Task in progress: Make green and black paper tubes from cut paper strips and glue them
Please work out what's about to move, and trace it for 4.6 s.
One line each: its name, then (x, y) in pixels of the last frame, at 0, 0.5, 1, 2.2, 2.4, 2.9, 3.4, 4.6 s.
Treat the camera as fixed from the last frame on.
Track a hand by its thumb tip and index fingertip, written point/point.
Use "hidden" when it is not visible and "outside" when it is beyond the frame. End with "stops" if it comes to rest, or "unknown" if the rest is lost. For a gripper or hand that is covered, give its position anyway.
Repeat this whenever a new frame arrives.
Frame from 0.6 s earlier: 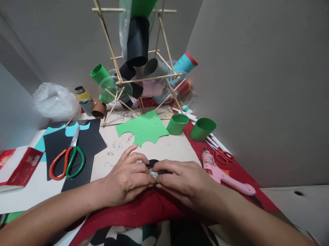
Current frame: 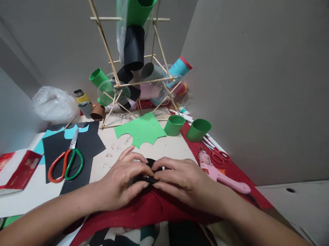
black paper strip loop: (149, 172) (150, 172) (150, 172) (152, 174) (152, 173) (151, 173) (152, 174) (152, 181)
left hand: (145, 183)/(152, 179) (147, 182)/(152, 182) (146, 182)/(152, 181) (147, 183)/(149, 185) (147, 184)/(150, 183) (147, 185)/(152, 181) (149, 185)/(151, 189) (149, 190)/(151, 192)
right hand: (157, 183)/(152, 183) (158, 182)/(156, 187) (158, 183)/(154, 187) (156, 185)/(154, 186) (157, 184)/(153, 188) (155, 185)/(154, 188) (157, 186)/(156, 189) (158, 191)/(154, 195)

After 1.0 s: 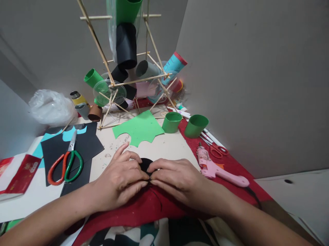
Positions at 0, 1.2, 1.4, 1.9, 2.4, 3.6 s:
black paper strip loop: (147, 171) (149, 172) (149, 172) (148, 172) (149, 173) (149, 179)
left hand: (143, 181)/(149, 179) (144, 182)/(146, 183) (144, 183)/(147, 182) (144, 184)/(150, 179) (146, 184)/(148, 187) (147, 188)/(149, 190)
right hand: (155, 181)/(152, 185) (153, 183)/(152, 184) (154, 182)/(150, 186) (152, 184)/(151, 186) (154, 184)/(153, 188) (155, 189)/(152, 193)

